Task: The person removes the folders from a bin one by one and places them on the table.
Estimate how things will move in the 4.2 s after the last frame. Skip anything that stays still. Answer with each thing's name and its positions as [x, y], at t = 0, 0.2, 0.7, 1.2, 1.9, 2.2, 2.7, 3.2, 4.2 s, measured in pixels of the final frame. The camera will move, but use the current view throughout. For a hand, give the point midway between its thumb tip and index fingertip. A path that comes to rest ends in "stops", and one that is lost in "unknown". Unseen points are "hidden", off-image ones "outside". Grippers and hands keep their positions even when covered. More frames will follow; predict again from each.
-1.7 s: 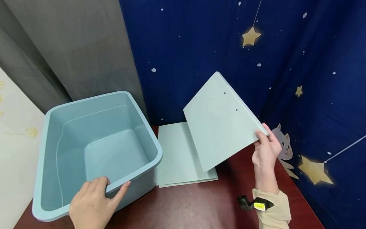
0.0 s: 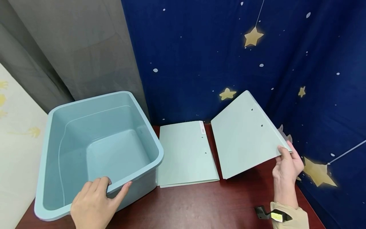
pale green folder: [246, 135] [246, 136] [245, 139] [245, 141] [245, 145] [245, 146] [243, 149] [243, 150] [242, 152]
right hand: [280, 143] [280, 143] [278, 145] [275, 147] [276, 153] [278, 158] [276, 160] [275, 162] [274, 166]

